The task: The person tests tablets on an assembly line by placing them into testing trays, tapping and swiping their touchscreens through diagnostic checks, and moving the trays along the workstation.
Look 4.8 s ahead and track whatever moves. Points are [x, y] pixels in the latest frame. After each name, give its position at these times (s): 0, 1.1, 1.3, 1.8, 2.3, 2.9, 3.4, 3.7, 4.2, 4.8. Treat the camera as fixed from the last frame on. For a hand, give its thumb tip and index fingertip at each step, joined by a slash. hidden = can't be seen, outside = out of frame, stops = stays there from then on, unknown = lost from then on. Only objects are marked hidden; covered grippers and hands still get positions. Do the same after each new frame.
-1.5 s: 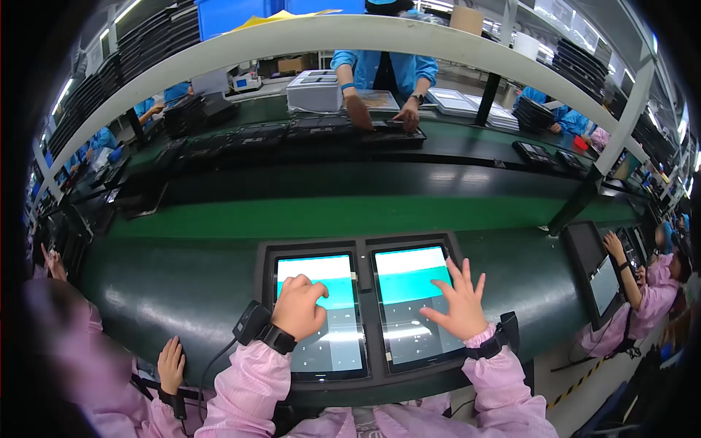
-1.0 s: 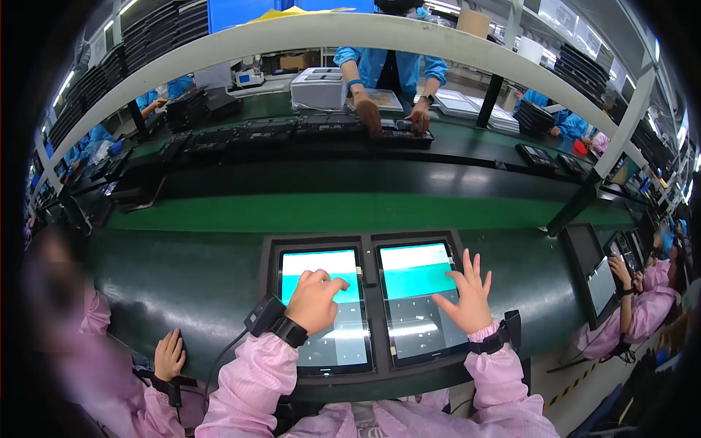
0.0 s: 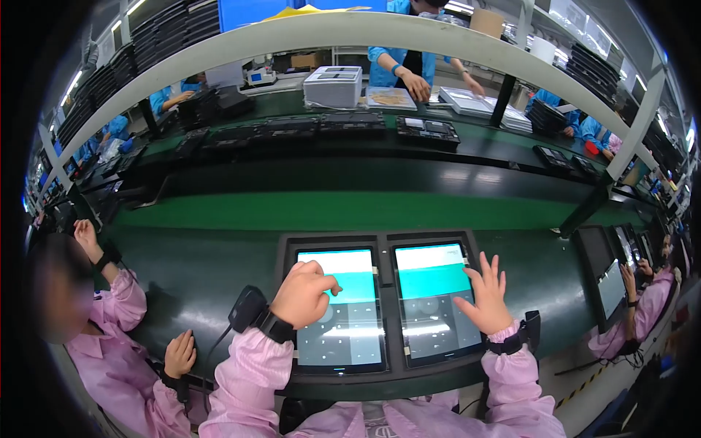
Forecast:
left hand: [318, 294]/[336, 292] [330, 289]/[344, 289] [296, 268]/[306, 259] [282, 277]/[290, 268] [282, 281]/[290, 269] [286, 281]/[291, 262] [288, 283]/[292, 272] [287, 282]/[290, 263] [298, 317]/[293, 281] [295, 353]/[288, 301]
right hand: [456, 303]/[468, 272] [455, 304]/[459, 277] [462, 293]/[467, 268] [421, 279]/[422, 268] [409, 290]/[411, 259] [412, 286]/[411, 252] [422, 286]/[424, 247] [414, 308]/[417, 254] [412, 338]/[404, 271] [410, 318]/[418, 252]

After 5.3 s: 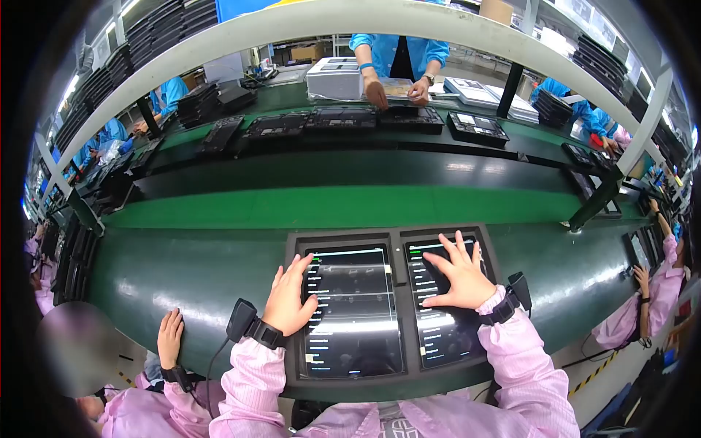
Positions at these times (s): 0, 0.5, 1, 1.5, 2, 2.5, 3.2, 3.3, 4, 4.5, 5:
black foam tray with two tablets: [404, 303] [404, 303] [404, 303] [404, 303] [404, 303] [404, 303] [404, 303] [404, 303] [347, 320] [211, 283] [220, 279]
left hand: [311, 298]/[307, 256] [314, 342]/[302, 294] [315, 356]/[294, 295] [304, 299]/[292, 255] [308, 331]/[290, 282] [308, 357]/[290, 300] [306, 309]/[300, 272] [295, 315]/[275, 280] [251, 361]/[238, 338] [217, 382]/[193, 369] [202, 380]/[180, 364]
right hand: [427, 307]/[429, 255] [426, 337]/[413, 272] [426, 349]/[413, 279] [423, 310]/[428, 259] [423, 344]/[408, 277] [422, 335]/[417, 267] [433, 309]/[445, 252] [475, 296]/[497, 260] [487, 313]/[484, 295] [286, 269]/[305, 255] [289, 271]/[307, 248]

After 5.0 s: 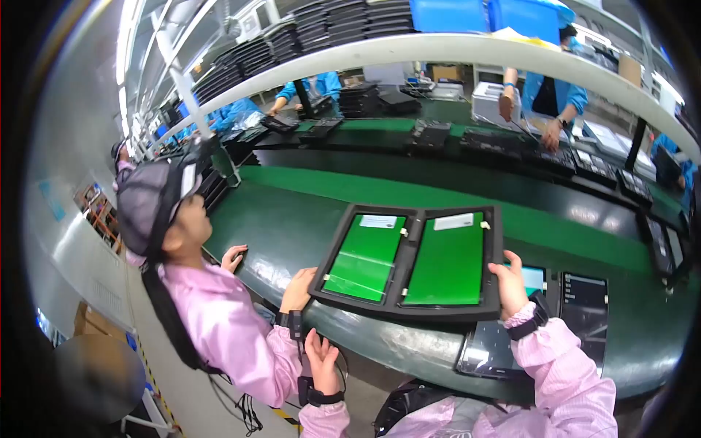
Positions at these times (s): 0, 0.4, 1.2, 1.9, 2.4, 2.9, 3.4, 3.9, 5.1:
black foam tray with two tablets: [405, 258] [361, 252] [305, 235] stops
black foam tray with two tablets: [668, 247] [668, 247] [668, 247] [668, 247] [668, 247] [668, 247] [668, 247] [668, 247] [619, 240]
tablet with plastic-covered gray back: [659, 245] [659, 245] [659, 245] [659, 245] [659, 245] [659, 245] [659, 245] [659, 245] [596, 238]
left hand: [335, 352]/[312, 330] [461, 389]/[465, 388] [517, 315]/[529, 299] [504, 308]/[512, 295] [486, 315]/[499, 307] [514, 298]/[527, 292] [492, 285]/[506, 270] [470, 276]/[465, 258] [527, 268]/[536, 263]
right hand: [491, 265]/[504, 250] [452, 275]/[448, 260] [562, 346]/[568, 314] [548, 328]/[552, 289] [539, 330]/[543, 293] [533, 328]/[539, 295] [574, 302]/[588, 265] [610, 312]/[603, 301] [597, 279]/[602, 268]

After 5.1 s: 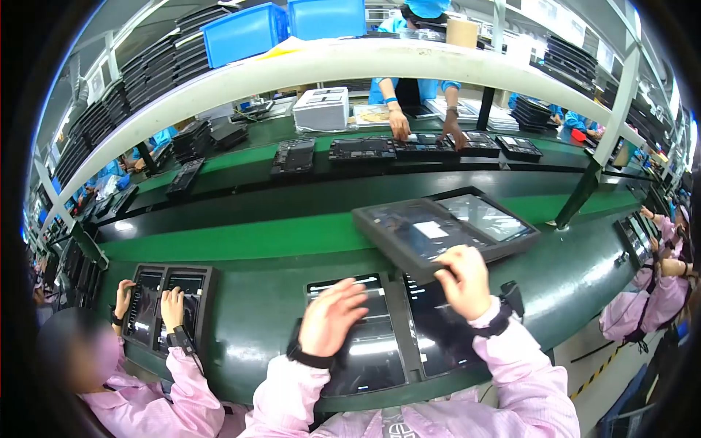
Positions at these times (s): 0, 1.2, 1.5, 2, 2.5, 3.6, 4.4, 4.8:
black foam tray with two tablets: [451, 226] [391, 312] stops
tablet with plastic-covered gray back: [418, 232] [343, 322] [343, 328] [348, 318] [341, 321] [342, 327] stops
left hand: [336, 293]/[352, 281] [294, 386]/[295, 357] [295, 372]/[281, 337] [381, 309]/[366, 255] [371, 301]/[362, 250] [347, 301]/[329, 263] [364, 270]/[347, 254] [358, 265]/[346, 249]
right hand: [438, 273]/[439, 262] [504, 348]/[510, 318] [482, 353]/[494, 321] [454, 281]/[461, 257] [448, 258]/[457, 252] [451, 259]/[458, 251] [451, 257]/[457, 249] [437, 275]/[441, 254]

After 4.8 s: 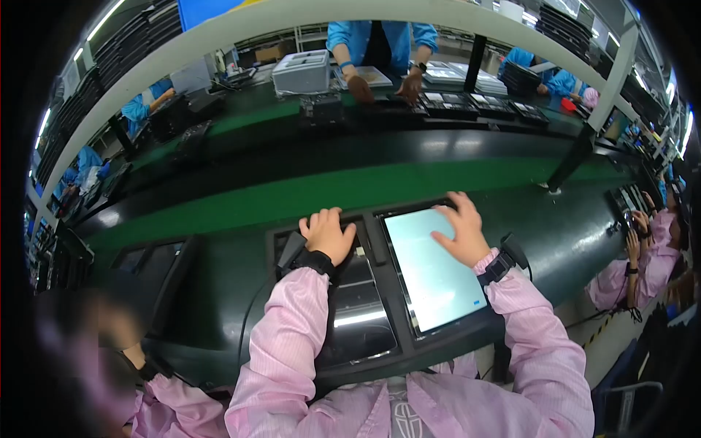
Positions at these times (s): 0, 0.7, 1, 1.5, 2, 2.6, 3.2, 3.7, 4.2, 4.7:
black foam tray with two tablets: [387, 285] [387, 285] [387, 285] [387, 285] [387, 285] [379, 282] [371, 270] [366, 250] stops
tablet with plastic-covered gray back: [337, 298] [337, 298] [337, 298] [337, 298] [337, 298] [328, 298] [321, 297] [294, 275] [291, 261] [294, 270]
left hand: [351, 227]/[338, 211] [327, 223]/[324, 209] [321, 224]/[313, 220] [323, 364]/[327, 348] [269, 326]/[260, 310] [276, 295]/[262, 288] [267, 292]/[257, 283] [228, 293]/[215, 272] [221, 281]/[201, 257] [224, 291]/[205, 269]
right hand: [435, 236]/[440, 213] [428, 297]/[406, 288] [435, 259]/[427, 232] [368, 347]/[334, 332] [442, 277]/[445, 235] [479, 252]/[484, 269] [531, 274]/[531, 253] [511, 247]/[507, 229] [502, 243]/[502, 229] [506, 243]/[503, 229]

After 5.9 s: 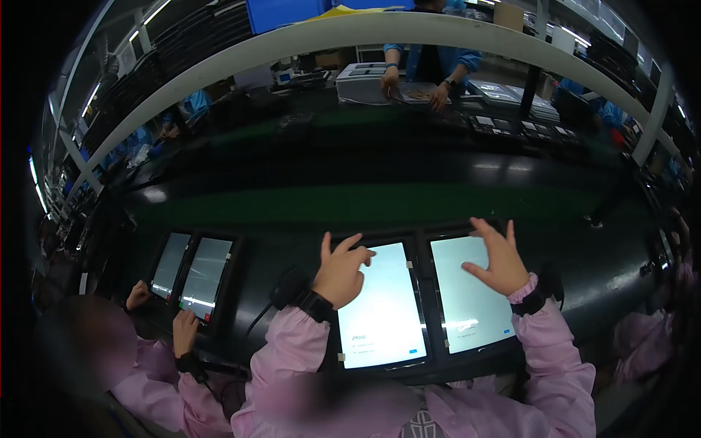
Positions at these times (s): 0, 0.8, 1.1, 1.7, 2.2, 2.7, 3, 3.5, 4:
left hand: [352, 271]/[367, 263] [327, 352]/[351, 346] [329, 313]/[340, 294] [345, 291]/[347, 261] [345, 295]/[348, 265] [337, 291]/[339, 263] [332, 288]/[333, 260] [330, 287]/[330, 260] [418, 290]/[433, 270]
right hand: [460, 270]/[471, 223] [463, 369]/[456, 315] [510, 312]/[515, 261] [500, 295]/[499, 258] [498, 265]/[501, 213] [513, 352]/[513, 316] [474, 369]/[475, 337] [516, 321]/[524, 281] [505, 309]/[509, 273]

